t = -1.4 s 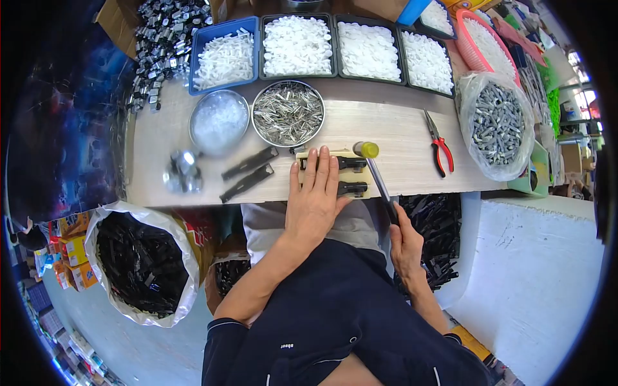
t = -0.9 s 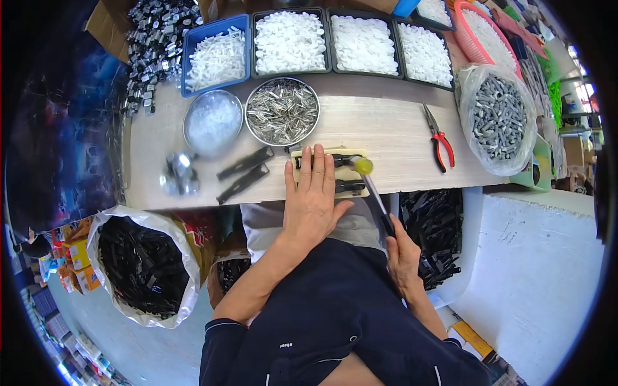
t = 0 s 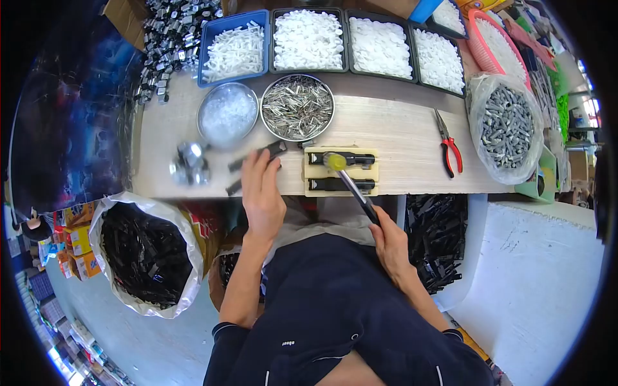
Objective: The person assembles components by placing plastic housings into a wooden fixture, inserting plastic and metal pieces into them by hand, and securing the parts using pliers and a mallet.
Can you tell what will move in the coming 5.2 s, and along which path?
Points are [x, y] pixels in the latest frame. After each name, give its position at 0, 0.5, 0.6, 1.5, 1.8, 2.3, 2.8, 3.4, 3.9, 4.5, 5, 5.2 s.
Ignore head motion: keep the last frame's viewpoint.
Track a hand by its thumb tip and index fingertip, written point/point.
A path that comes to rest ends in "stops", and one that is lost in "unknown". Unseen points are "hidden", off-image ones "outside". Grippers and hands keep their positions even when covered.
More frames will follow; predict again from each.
yellow-faced mallet with black handle: [363, 200] [367, 205] [360, 192] [405, 150] stops
red-handled needle-nose pliers: [447, 142] [447, 142] [447, 142] [444, 143] [446, 155] [400, 202] [392, 197] [380, 224] [392, 215] [393, 210] [385, 219] [430, 176]
black plastic housing assembly: [345, 158] [345, 158] [345, 158] [345, 158] [345, 158] [345, 158] [365, 159] [344, 209] [343, 205] [322, 217] [306, 227] hidden
black plastic housing assembly: [341, 184] [341, 184] [341, 184] [341, 184] [341, 184] [341, 184] [341, 184] [341, 184] [341, 184] [345, 187] [311, 224] hidden
left hand: [269, 179]/[275, 160] [262, 162]/[269, 148] [262, 162]/[271, 150] [303, 172]/[313, 164] [296, 169]/[306, 158] [307, 160]/[317, 150] [358, 167]/[368, 147] [354, 220]/[343, 215] [361, 215]/[361, 197] [358, 186]/[364, 173] [320, 232]/[320, 218] [246, 254]/[239, 247]
right hand: [371, 224]/[372, 206] [373, 229]/[375, 212] [373, 220]/[375, 203] [430, 151]/[445, 132] [438, 164]/[454, 146] [397, 219]/[395, 209] [389, 215]/[387, 205] [389, 241]/[379, 229] [396, 236]/[389, 219] [397, 229]/[389, 216] [390, 233]/[381, 221] [423, 187]/[425, 180]

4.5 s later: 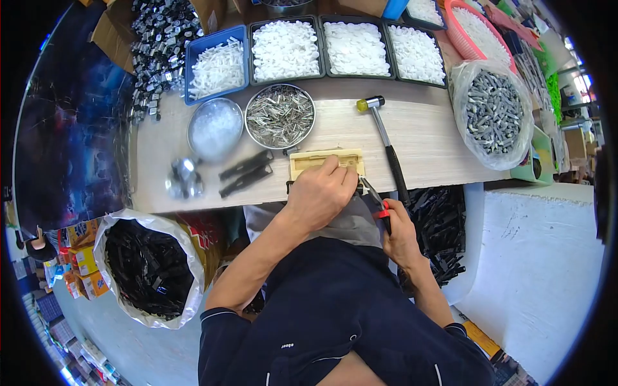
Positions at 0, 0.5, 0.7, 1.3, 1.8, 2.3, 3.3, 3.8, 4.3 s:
red-handled needle-nose pliers: [381, 207] [373, 217] [417, 170] [410, 134] stops
black plastic housing assembly: [312, 219] [297, 230] hidden hidden hidden hidden hidden hidden hidden
black plastic housing assembly: [328, 188] [302, 226] hidden hidden hidden hidden hidden hidden hidden
black plastic housing shell: hidden hidden hidden hidden hidden hidden [306, 176] [331, 186] [323, 186]
black plastic housing shell: hidden hidden hidden hidden hidden hidden [387, 153] [345, 159] [327, 161]
left hand: [343, 187]/[347, 173] [309, 234]/[309, 221] [246, 263]/[239, 256] [158, 241]/[137, 235] [142, 245]/[137, 247] [106, 265]/[107, 266] [288, 172]/[289, 172] [314, 187]/[317, 181] [130, 317]/[123, 295]
right hand: [389, 226]/[379, 214] [381, 230]/[370, 219] [411, 182]/[412, 174] [410, 146]/[414, 137] [410, 147]/[417, 139] [422, 156]/[424, 151] [372, 162]/[380, 138] [343, 164]/[337, 149] [345, 172]/[334, 163]

